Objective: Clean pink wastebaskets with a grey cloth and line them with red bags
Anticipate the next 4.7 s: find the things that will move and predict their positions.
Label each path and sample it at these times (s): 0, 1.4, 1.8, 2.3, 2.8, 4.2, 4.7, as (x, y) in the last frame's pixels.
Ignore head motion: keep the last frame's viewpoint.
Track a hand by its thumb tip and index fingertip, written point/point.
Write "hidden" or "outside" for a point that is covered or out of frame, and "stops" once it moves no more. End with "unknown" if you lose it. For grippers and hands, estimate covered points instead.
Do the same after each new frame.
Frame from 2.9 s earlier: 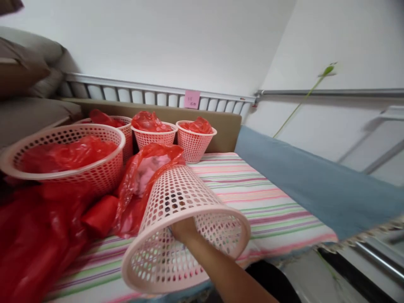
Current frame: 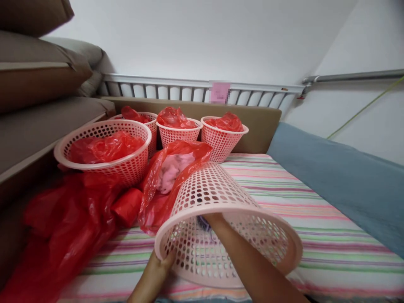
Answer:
pink perforated wastebasket: (222, 223) (228, 220) (224, 219) (228, 220) (230, 217) (217, 215) (221, 218)
grey cloth with purple trim: (203, 221) hidden (202, 242) (200, 238) (205, 220) (196, 241) (199, 229)
left hand: (178, 245)/(178, 233) (191, 256)/(187, 236) (191, 251)/(189, 234) (194, 255)/(194, 238) (194, 253)/(190, 234) (187, 250)/(181, 238) (190, 254)/(187, 244)

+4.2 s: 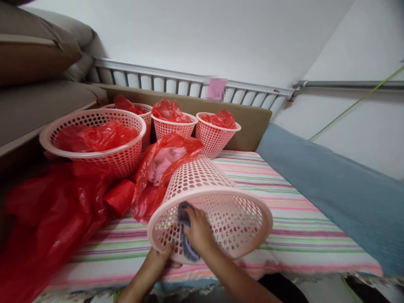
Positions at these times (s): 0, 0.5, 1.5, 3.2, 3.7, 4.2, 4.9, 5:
pink perforated wastebasket: (207, 206) (210, 208) (220, 219) (225, 218) (227, 221) (218, 221) (206, 221) (204, 223)
grey cloth with purple trim: (186, 230) (189, 219) (193, 249) hidden (238, 257) (195, 213) (202, 272) (198, 280)
left hand: (177, 238)/(172, 227) (180, 241)/(177, 232) (190, 247)/(186, 233) (206, 271)/(190, 247) (209, 271)/(196, 243) unknown
right hand: (189, 225)/(185, 210) (187, 199)/(186, 187) (199, 241)/(194, 217) unknown

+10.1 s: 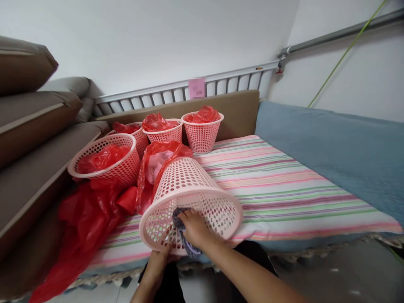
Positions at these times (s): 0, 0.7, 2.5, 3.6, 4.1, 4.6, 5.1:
pink perforated wastebasket: (189, 205) (195, 206) (199, 203) (201, 201) (196, 203) (194, 202) (190, 202)
grey cloth with purple trim: (184, 231) (188, 229) (189, 207) (188, 205) (190, 249) (184, 211) (184, 235)
left hand: (173, 238)/(167, 227) (181, 239)/(174, 227) (176, 233)/(174, 224) (183, 235)/(181, 230) (175, 233)/(172, 227) (175, 234)/(171, 228) (178, 235)/(173, 228)
right hand: (185, 229)/(179, 218) (188, 223)/(182, 211) (184, 195)/(180, 187) (181, 188)/(180, 182) (192, 243)/(183, 229) (178, 195)/(175, 183) (186, 230)/(180, 217)

